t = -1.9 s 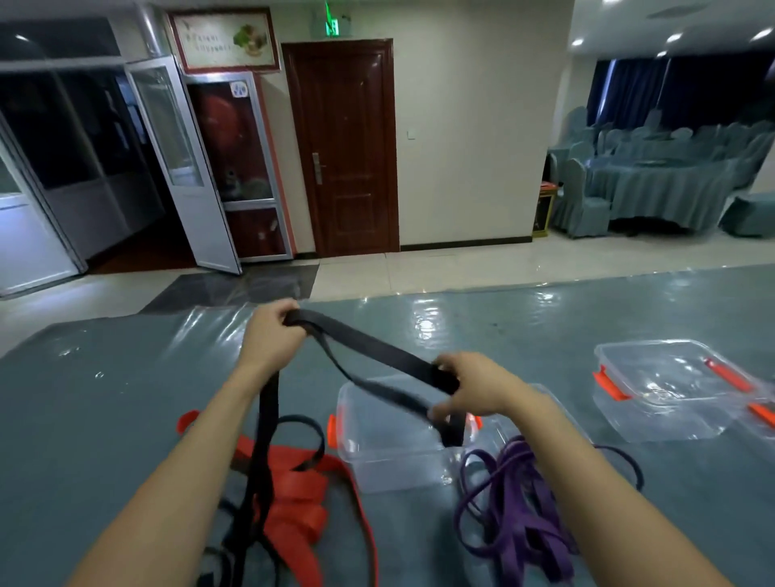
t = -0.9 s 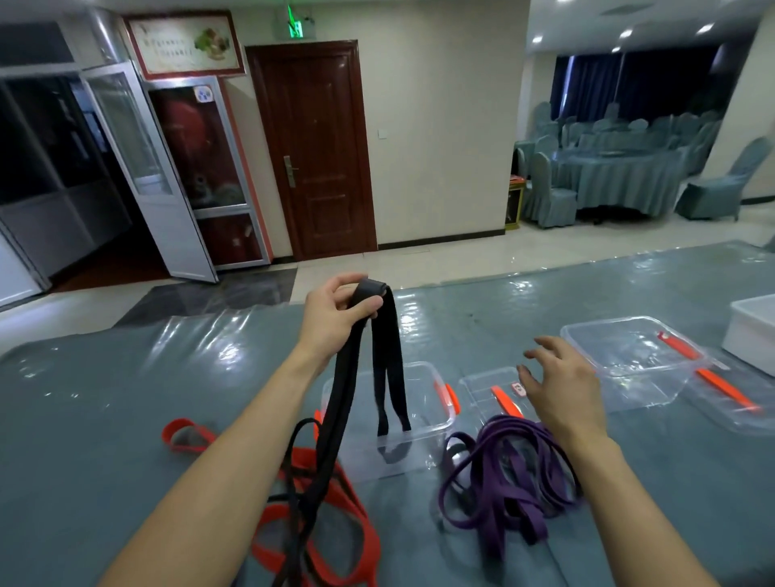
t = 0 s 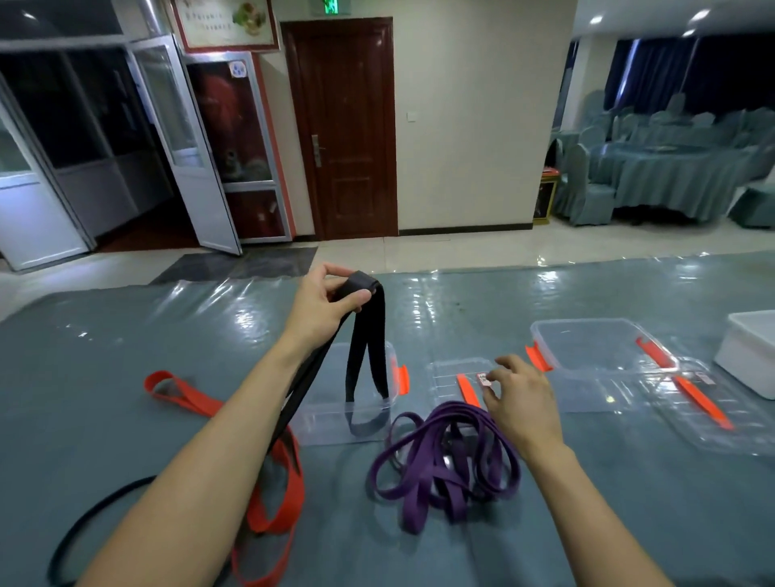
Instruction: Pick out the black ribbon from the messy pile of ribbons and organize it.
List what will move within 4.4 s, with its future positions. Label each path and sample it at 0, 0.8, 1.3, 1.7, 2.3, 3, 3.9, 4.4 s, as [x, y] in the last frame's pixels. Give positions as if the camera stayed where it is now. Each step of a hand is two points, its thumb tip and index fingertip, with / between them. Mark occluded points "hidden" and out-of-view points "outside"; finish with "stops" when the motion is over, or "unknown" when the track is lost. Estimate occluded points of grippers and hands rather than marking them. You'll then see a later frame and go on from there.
wide black ribbon: [357, 333] [313, 398] [307, 394] [301, 395] [306, 389] [526, 310] [575, 366] [576, 377]
left hand: [366, 296]/[352, 280] [345, 332]/[341, 339] [333, 327]/[341, 317] [328, 319]/[328, 322] [342, 319]/[344, 321] [445, 293]/[450, 305] [491, 432]/[424, 380] [430, 335]/[414, 362]
right hand: [493, 395]/[495, 390] [480, 393]/[487, 396] [489, 387]/[491, 377] [490, 367]/[489, 363] [457, 368]/[467, 346] [548, 241]/[560, 228] [553, 275]/[582, 282] [517, 293]/[555, 299]

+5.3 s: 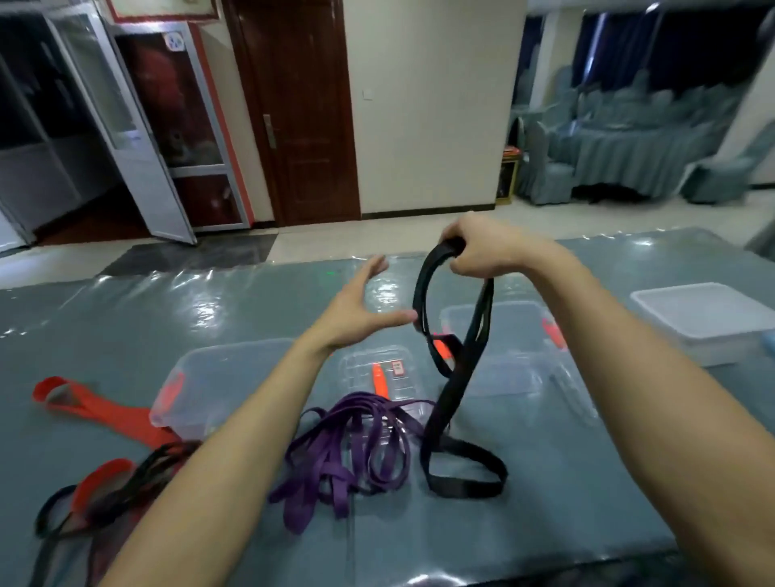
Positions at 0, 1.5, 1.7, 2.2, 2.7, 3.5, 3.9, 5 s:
wide black ribbon: [460, 369] [668, 315] [655, 329] [637, 403] [608, 438] [617, 446] stops
thin black ribbon: [103, 502] [103, 502] [103, 502] [103, 502] [103, 502] [103, 502] [103, 502] [22, 406]
left hand: [412, 319]/[388, 265] [679, 352]/[661, 345] [640, 365]/[631, 351] [633, 360]/[610, 359] [591, 419]/[556, 410] [375, 474]/[356, 473] [156, 580]/[116, 547] [75, 482]/outside
right hand: [458, 263]/[445, 265] [660, 213]/[656, 229] [719, 204]/[705, 224] [683, 439]/[669, 426] [656, 464]/[656, 466] [447, 463]/[441, 461] [211, 520]/[219, 486] [36, 412]/[51, 402]

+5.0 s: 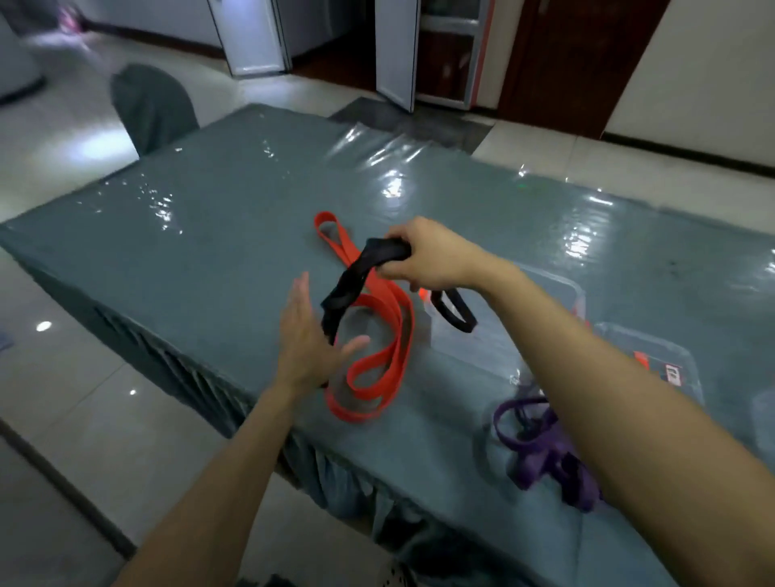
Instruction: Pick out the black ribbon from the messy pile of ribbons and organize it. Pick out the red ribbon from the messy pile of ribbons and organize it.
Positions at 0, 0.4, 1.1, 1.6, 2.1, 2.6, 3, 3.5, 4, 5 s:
thin black ribbon: [375, 260] [405, 120] [728, 289] outside outside outside outside outside outside hidden
left hand: [370, 337]/[307, 280] [370, 224]/[378, 239] [623, 189]/[672, 196] outside outside outside outside outside [709, 442]/[689, 430] [355, 402]/[335, 351]
right hand: [384, 271]/[396, 267] [444, 2]/[454, 47] [732, 313]/[715, 327] outside outside outside outside outside outside [381, 359]/[379, 350]

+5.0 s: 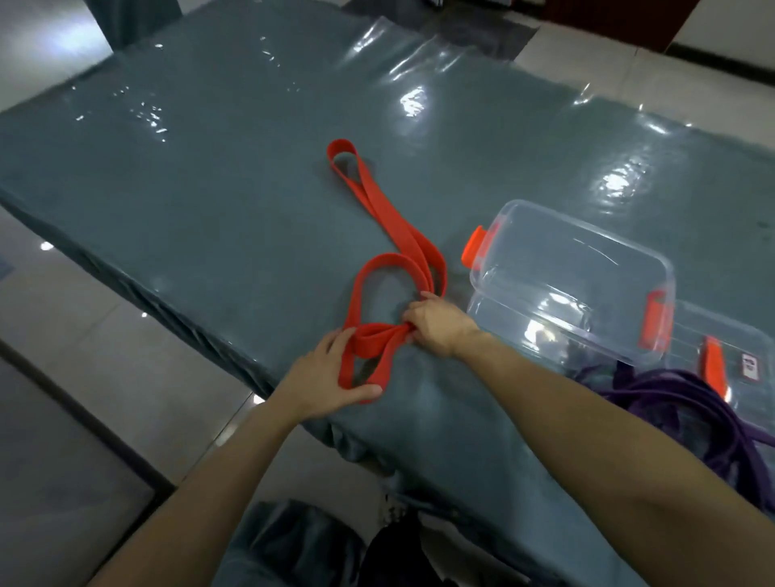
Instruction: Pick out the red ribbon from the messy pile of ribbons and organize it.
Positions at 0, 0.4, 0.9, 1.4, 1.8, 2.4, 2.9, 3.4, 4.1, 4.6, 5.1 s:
red ribbon: [387, 278] [351, 281] [279, 158] outside outside hidden hidden hidden hidden hidden outside
left hand: [381, 390]/[356, 324] [328, 338]/[317, 311] [221, 73]/[197, 80] unknown
right hand: [409, 335]/[406, 323] [353, 328]/[359, 293] [312, 145]/[337, 119] unknown

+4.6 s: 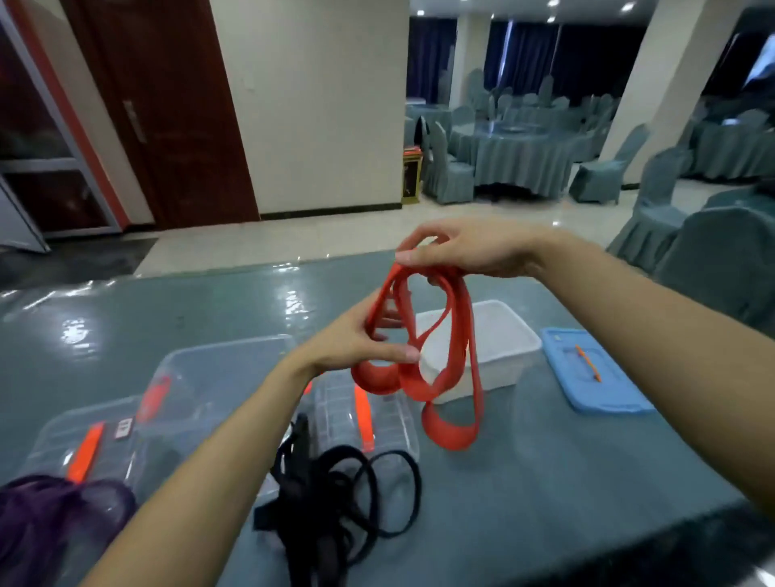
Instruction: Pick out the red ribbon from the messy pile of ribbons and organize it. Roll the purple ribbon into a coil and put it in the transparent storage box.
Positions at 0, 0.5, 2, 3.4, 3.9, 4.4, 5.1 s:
red ribbon: [426, 345] [572, 433] [578, 436] hidden hidden hidden hidden
purple ribbon: [54, 526] [54, 526] [54, 526] [54, 526] [16, 553] outside outside
left hand: [417, 358]/[411, 296] [580, 459]/[554, 419] [459, 476]/[460, 463] outside outside outside outside
right hand: [392, 262]/[402, 263] [534, 357]/[532, 358] [529, 481]/[524, 457] outside outside/[21, 522] outside outside

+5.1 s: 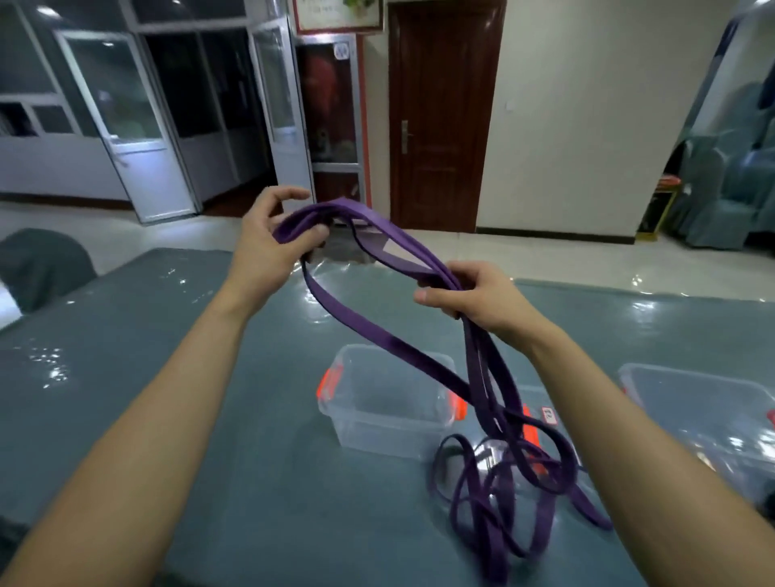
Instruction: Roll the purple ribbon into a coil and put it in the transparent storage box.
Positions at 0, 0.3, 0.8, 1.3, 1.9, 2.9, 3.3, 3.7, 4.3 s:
purple ribbon: [418, 309] [275, 286] [162, 248] [201, 376] [217, 433] [185, 434] [173, 413] [178, 301] [151, 160]
left hand: [326, 232]/[308, 201] [197, 217]/[168, 178] [68, 171]/[65, 155] [105, 282]/[108, 267] [206, 462]/[210, 444] [132, 419]/[142, 409] [151, 343]/[159, 331] [142, 178]/[156, 182] [106, 53]/[131, 52]
right hand: [414, 293]/[425, 291] [288, 260]/[299, 253] [193, 217]/[195, 213] [239, 352]/[256, 312] [261, 477]/[288, 443] [153, 407]/[173, 402] [159, 324]/[169, 342] [153, 145]/[165, 166] outside/[144, 13]

